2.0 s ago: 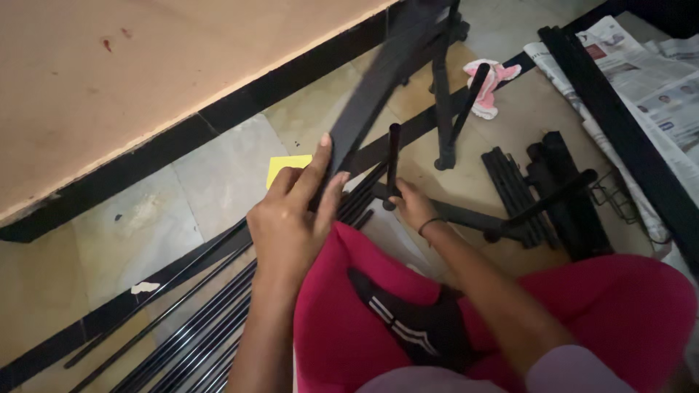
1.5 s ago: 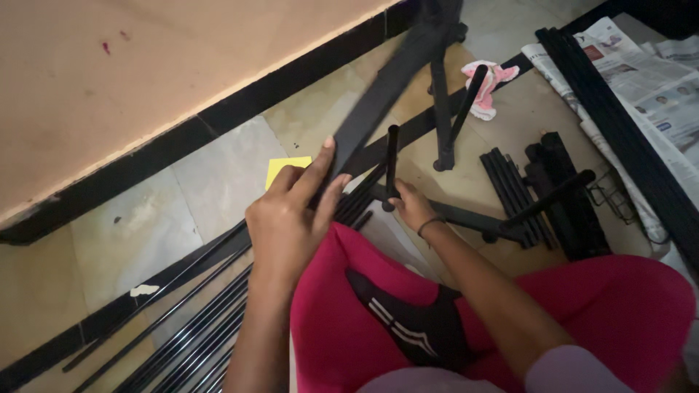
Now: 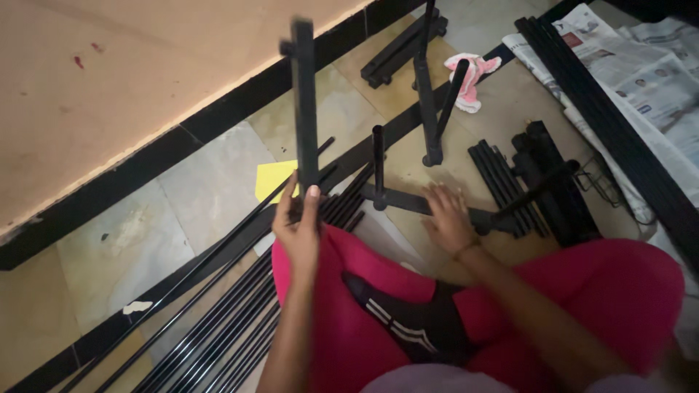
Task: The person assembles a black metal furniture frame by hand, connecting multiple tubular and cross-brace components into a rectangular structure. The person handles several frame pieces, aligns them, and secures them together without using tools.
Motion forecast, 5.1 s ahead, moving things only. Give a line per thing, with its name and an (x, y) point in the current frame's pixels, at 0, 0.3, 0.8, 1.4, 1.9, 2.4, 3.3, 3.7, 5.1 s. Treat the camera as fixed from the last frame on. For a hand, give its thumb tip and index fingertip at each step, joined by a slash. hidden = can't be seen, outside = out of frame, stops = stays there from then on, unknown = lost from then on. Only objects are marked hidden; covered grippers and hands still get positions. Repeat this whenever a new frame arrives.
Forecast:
black plastic crossbar with sockets: (306, 120) (319, 153) (320, 158) (278, 153) (281, 141) (294, 137) (298, 142) (272, 146) (427, 217)
black crossbar with two upright tubes: (437, 209) (437, 209) (436, 212) (385, 178) (343, 99) (334, 97) (343, 113) stops
black crossbar with two upright tubes: (427, 107) (427, 107) (427, 107) (427, 107) (427, 107) (427, 107) (437, 117) (445, 170) (418, 213)
left hand: (314, 190)/(299, 172) (326, 199)/(315, 188) (328, 199)/(319, 191) (303, 196)/(297, 186) (310, 190)/(301, 181) (316, 187)/(308, 178) (319, 194)/(305, 184) (307, 208)/(289, 195) (309, 208)/(303, 201)
right hand: (424, 220)/(425, 190) (488, 225)/(524, 219) (481, 237)/(484, 219) (436, 219)/(437, 209) (362, 141)/(375, 138) (345, 137)/(366, 122) (441, 157)/(458, 148) (471, 217)/(479, 196) (472, 235)/(469, 212)

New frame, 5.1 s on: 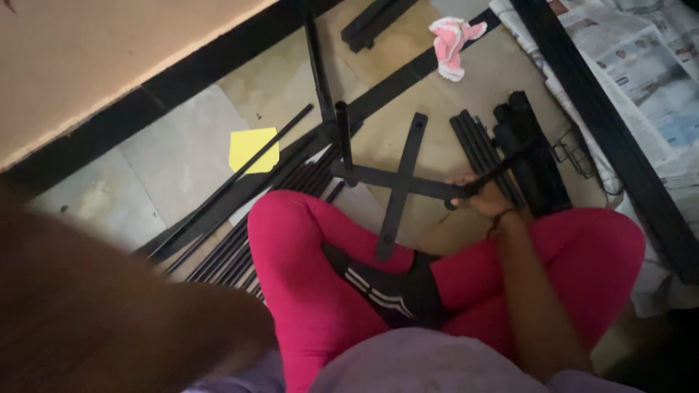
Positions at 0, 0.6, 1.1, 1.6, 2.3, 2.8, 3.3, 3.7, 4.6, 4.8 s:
black plastic crossbar with sockets: (402, 186) (402, 186) (402, 186) (402, 186) (407, 175) hidden (315, 69) (333, 102) (335, 56) (311, 58)
left hand: (284, 171)/(277, 165) (229, 188)/(226, 170) (299, 146)/(295, 118) (418, 219)/(378, 177) (398, 235)/(393, 188) (370, 213)/(350, 169) (320, 193)/(290, 140) (323, 193)/(303, 138) (317, 187)/(294, 135) (308, 188)/(280, 132)
right hand: (451, 203)/(448, 180) (451, 206)/(447, 185) (453, 205)/(451, 185) (470, 228)/(472, 223) (413, 162)/(442, 150) (406, 179)/(412, 167) stops

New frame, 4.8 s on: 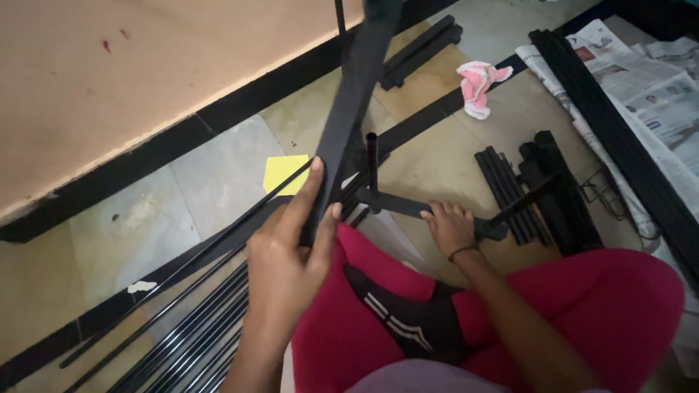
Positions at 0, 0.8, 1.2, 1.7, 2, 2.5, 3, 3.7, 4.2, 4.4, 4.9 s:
black plastic crossbar with sockets: (347, 109) hidden hidden outside hidden hidden hidden hidden (489, 174) (463, 181) (473, 182)
left hand: (335, 210)/(315, 161) (483, 250)/(486, 202) (510, 255)/(520, 202) (508, 238)/(516, 185) (519, 245)/(539, 192) (517, 245)/(531, 190) (519, 247)/(532, 192) (503, 247)/(508, 191) (411, 221)/(418, 216) (414, 235)/(409, 219) (414, 250)/(418, 221)
right hand: (425, 214)/(432, 203) (515, 245)/(526, 219) (497, 244)/(493, 230) (495, 245)/(491, 228) (495, 244)/(493, 229) (494, 242)/(492, 229) (494, 243)/(491, 229) (494, 240)/(494, 227) (511, 237)/(518, 242) (473, 256)/(471, 249) (437, 208)/(427, 213)

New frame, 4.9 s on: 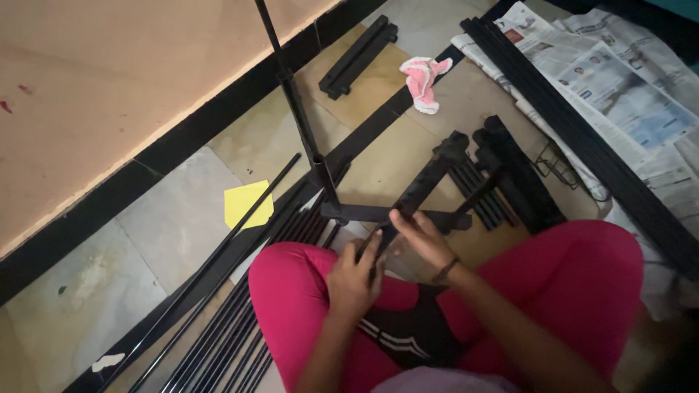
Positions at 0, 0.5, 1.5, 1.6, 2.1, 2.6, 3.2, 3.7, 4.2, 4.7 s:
black plastic crossbar with sockets: (415, 196) (411, 205) (400, 206) (377, 202) (367, 225) (393, 205) (426, 158) (416, 150) stops
black crossbar with two upright tubes: (393, 216) (393, 216) (393, 216) (393, 216) (393, 216) (404, 224) (412, 224) stops
left hand: (382, 260)/(379, 231) (386, 260)/(363, 229) (379, 262)/(366, 230) (373, 261)/(366, 226) (349, 235)/(381, 227) (400, 220)/(398, 220) (480, 182)/(440, 146) (459, 175)/(427, 136) (465, 178)/(433, 138) (476, 190)/(454, 137)
right hand: (396, 214)/(389, 219) (380, 245)/(369, 223) (387, 256)/(374, 218) (401, 253)/(387, 221) (531, 190)/(516, 214) (483, 202)/(478, 183) (468, 204)/(463, 195) stops

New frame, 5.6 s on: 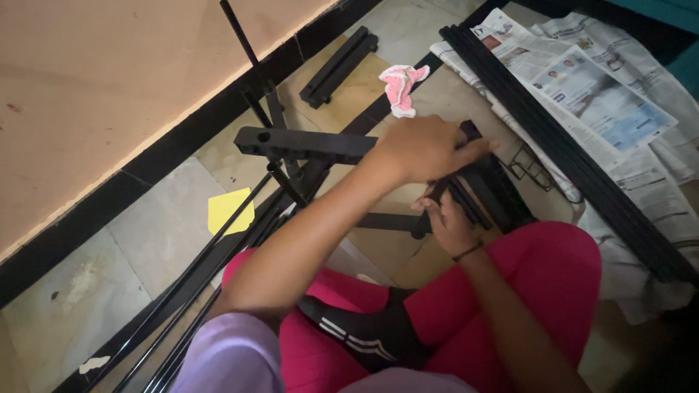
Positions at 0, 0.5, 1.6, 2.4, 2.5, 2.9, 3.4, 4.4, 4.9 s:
black plastic crossbar with sockets: (358, 150) (353, 151) (352, 142) (375, 146) (377, 148) (376, 152) (380, 150) (381, 160) (378, 161)
black crossbar with two upright tubes: (369, 221) (368, 218) (319, 223) (317, 224) (312, 225) (311, 222) (316, 219) (309, 221) (281, 223)
left hand: (493, 147)/(448, 157) (489, 148)/(440, 172) (273, 177)/(237, 164) (294, 173)/(291, 160) (295, 175)/(289, 160) (297, 173)/(291, 161) (296, 176)/(291, 163) (297, 180)/(292, 170) (232, 167)/(234, 165)
right hand: (426, 198)/(424, 192) (424, 197)/(423, 193) (401, 222)/(411, 217) (250, 147)/(273, 129) (254, 152)/(274, 133) (252, 156)/(268, 132) (271, 178)/(278, 134) (273, 175)/(270, 125) (259, 188)/(265, 123)

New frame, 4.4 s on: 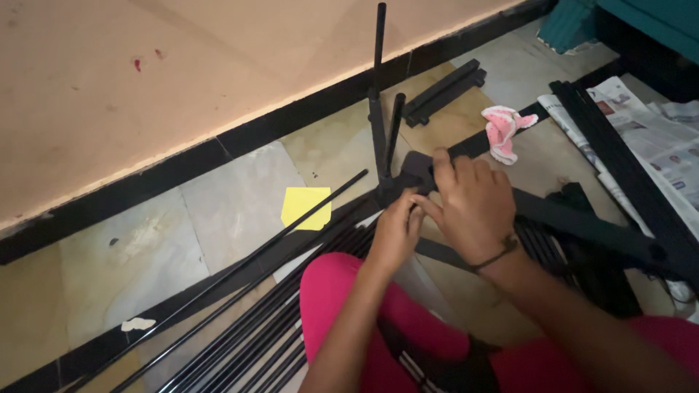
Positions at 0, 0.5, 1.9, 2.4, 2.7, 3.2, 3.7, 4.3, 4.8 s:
black plastic crossbar with sockets: (533, 213) (532, 213) (529, 205) (527, 203) (540, 204) (547, 201) (551, 201) (547, 202) (549, 197)
black crossbar with two upright tubes: (450, 257) (450, 256) (468, 263) (467, 261) (461, 262) (450, 257) (446, 255) (451, 259) (465, 258)
left hand: (422, 207)/(420, 195) (394, 182)/(391, 180) (479, 113)/(477, 76) (393, 131)/(389, 109) (426, 198)/(419, 182) (440, 195)/(436, 186) (439, 197)/(435, 186) (434, 196)/(440, 183) (409, 184)/(406, 169)
right hand: (420, 199)/(440, 150) (407, 209)/(436, 147) (432, 204)/(468, 180) (428, 203)/(466, 177) (427, 206)/(448, 159) (427, 198)/(453, 165) (423, 201)/(445, 164) (408, 202)/(445, 163) (482, 163)/(484, 170)

